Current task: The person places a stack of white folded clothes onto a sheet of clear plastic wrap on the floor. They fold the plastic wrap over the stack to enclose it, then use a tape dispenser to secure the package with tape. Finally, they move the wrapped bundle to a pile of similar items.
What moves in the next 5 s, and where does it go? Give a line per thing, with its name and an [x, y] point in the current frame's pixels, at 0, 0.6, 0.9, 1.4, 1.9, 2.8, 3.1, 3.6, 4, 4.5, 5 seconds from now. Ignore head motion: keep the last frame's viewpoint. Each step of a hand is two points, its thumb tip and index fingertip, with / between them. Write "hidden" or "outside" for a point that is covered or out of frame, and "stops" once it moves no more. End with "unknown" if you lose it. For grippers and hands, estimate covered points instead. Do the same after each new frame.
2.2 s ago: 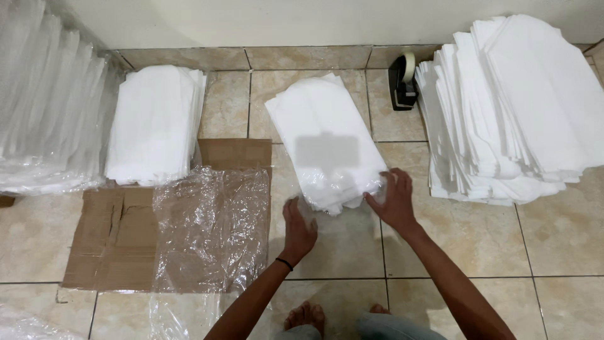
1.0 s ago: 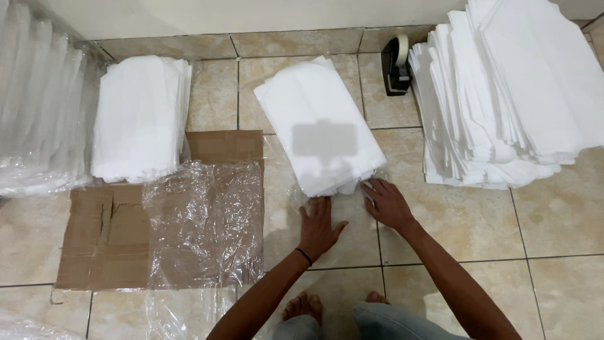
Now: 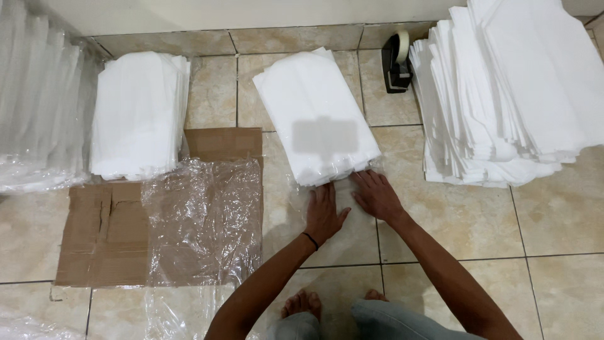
stack of white cloths in clear plastic: [316, 118] [315, 115] [316, 115] [315, 114] [317, 111] [315, 113] [309, 112] [300, 117] stops
left hand: [352, 209]/[333, 181] [352, 196]/[332, 174] [354, 202]/[339, 181] [349, 192]/[331, 171] [344, 193]/[332, 171] [298, 197]/[303, 193] [283, 186]/[285, 180] [267, 202]/[268, 187] [266, 198]/[278, 179] [263, 198]/[269, 190] [255, 186]/[246, 163]
right hand: [355, 193]/[353, 175] [349, 185]/[359, 170] [352, 182]/[363, 169] [356, 176]/[366, 165] [356, 168]/[372, 164] [386, 175]/[381, 160] [373, 180]/[368, 173] [347, 200]/[336, 195] [352, 193]/[340, 186] [346, 198]/[332, 192] [344, 202]/[332, 187]

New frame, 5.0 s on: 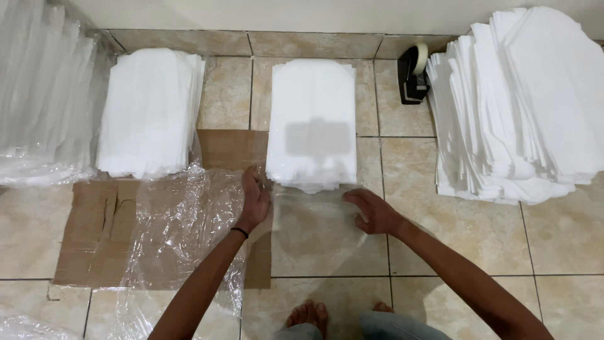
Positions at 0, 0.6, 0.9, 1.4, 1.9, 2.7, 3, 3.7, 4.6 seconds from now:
stack of white cloths in clear plastic: [312, 124] [321, 126] [321, 125] [321, 124] [323, 116] [323, 115] [323, 116] [323, 115] [320, 111]
left hand: [268, 191]/[259, 167] [286, 190]/[279, 164] [304, 212]/[310, 198] [322, 219]/[315, 192] [331, 204]/[317, 181] [332, 201]/[316, 176] [331, 214]/[316, 180] [291, 175]/[289, 174] [273, 166]/[276, 165]
right hand: [356, 211]/[345, 195] [351, 174]/[369, 159] [351, 207]/[346, 202] [344, 208]/[336, 194] [338, 202]/[340, 182] [339, 217]/[346, 179] [358, 191]/[352, 181] [367, 170]/[364, 167] [363, 158]/[360, 159]

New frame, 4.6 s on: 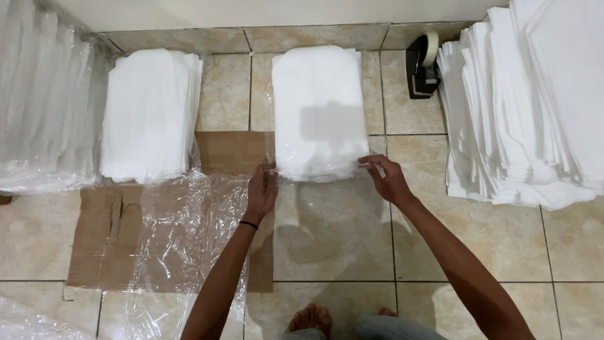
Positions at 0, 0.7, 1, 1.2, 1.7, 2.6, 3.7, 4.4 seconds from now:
left hand: [272, 172]/[275, 171] [280, 168]/[277, 168] [279, 155]/[280, 165] [279, 154]/[279, 164] [287, 153]/[276, 156] [338, 188]/[341, 175] [354, 181]/[361, 155] [354, 181]/[362, 155]
right hand: [366, 163]/[363, 164] [371, 149]/[366, 151] [369, 146]/[364, 150] [368, 145]/[362, 150] [362, 153]/[359, 154] [363, 163]/[356, 151] [430, 73]/[429, 87] [436, 88]/[431, 95]

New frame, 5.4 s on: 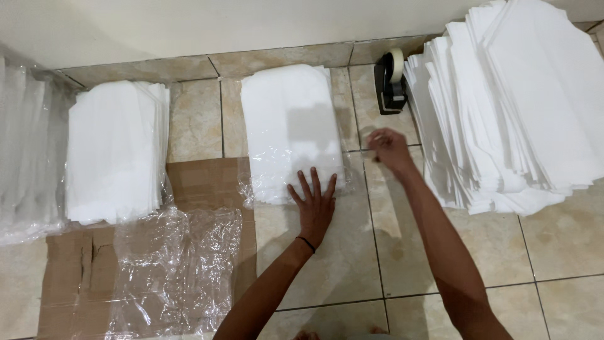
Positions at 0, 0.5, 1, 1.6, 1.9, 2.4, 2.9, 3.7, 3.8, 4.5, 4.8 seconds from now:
left hand: [332, 198]/[336, 172] [333, 199]/[336, 173] [334, 200]/[334, 173] [321, 204]/[309, 177] [264, 191]/[249, 177] [254, 178]/[251, 178] [253, 176]/[252, 178] stops
right hand: [369, 139]/[369, 137] [337, 165]/[339, 164] [335, 162]/[336, 163] [330, 160]/[342, 169] [331, 160]/[342, 167] [333, 161]/[344, 168] [401, 93]/[412, 92] [404, 93]/[404, 99] [404, 96]/[402, 100] [399, 106]/[400, 110] [408, 107]/[407, 114]

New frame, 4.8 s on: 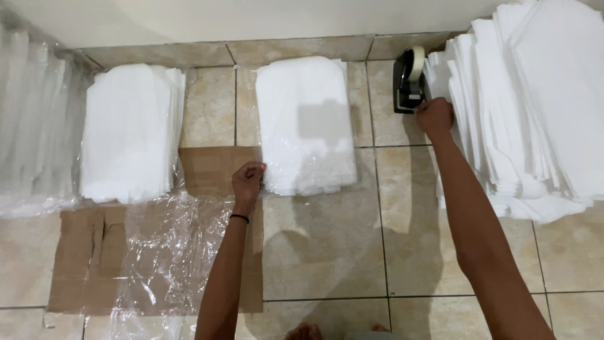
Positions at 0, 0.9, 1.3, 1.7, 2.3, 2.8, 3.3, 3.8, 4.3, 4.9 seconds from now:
stack of white cloths in clear plastic: [308, 130] [313, 131] [314, 130] [314, 132] [313, 132] [310, 135] [316, 145] [323, 162] [339, 113] [336, 160]
left hand: [264, 168]/[263, 168] [285, 176]/[285, 180] [286, 177]/[286, 182] [284, 176]/[285, 180] [283, 178]/[284, 180] [279, 180]/[274, 180] [285, 188]/[265, 178] [218, 153]/[243, 139] [300, 179]/[283, 153] [302, 178]/[282, 167]
right hand: [424, 106]/[422, 114] [294, 178]/[296, 180] [293, 177]/[297, 180] [292, 175]/[308, 168] [302, 170]/[314, 166] [321, 164]/[342, 150] [364, 174]/[386, 164] [432, 140]/[413, 147] [357, 188]/[376, 154] [375, 176]/[396, 163]

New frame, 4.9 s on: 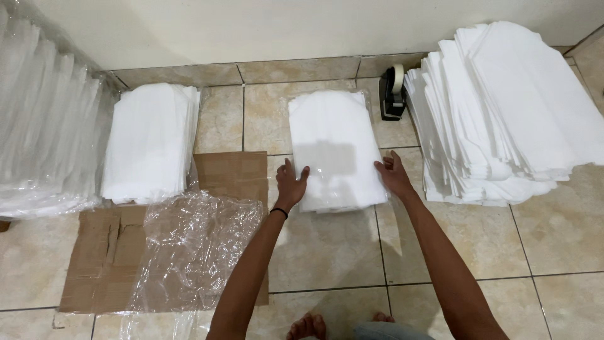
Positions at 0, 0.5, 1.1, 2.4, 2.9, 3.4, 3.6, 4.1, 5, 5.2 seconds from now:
stack of white cloths in clear plastic: [336, 150] [338, 150] [320, 150] [146, 130] [143, 132] [155, 129] stops
loose batch of white cloths: [531, 94] [531, 94] [531, 94] [531, 94] [531, 94] [531, 94] [531, 94] [531, 94] [520, 108] [516, 102]
left hand: [307, 166]/[289, 160] [301, 158]/[283, 157] [280, 148]/[270, 158] [133, 176]/[114, 192] [138, 179]/[107, 187] [209, 140]/[210, 135] [277, 148]/[270, 143] [424, 132]/[423, 126] [499, 152]/[511, 148] [497, 136]/[499, 136]
right hand: [370, 162]/[387, 154] [368, 166]/[385, 160] [342, 151]/[346, 153] [172, 132]/[193, 118] [182, 123]/[186, 112] [226, 116]/[218, 111] [286, 111]/[277, 106] [430, 129]/[427, 114] [531, 175]/[533, 153] [544, 180]/[556, 156]

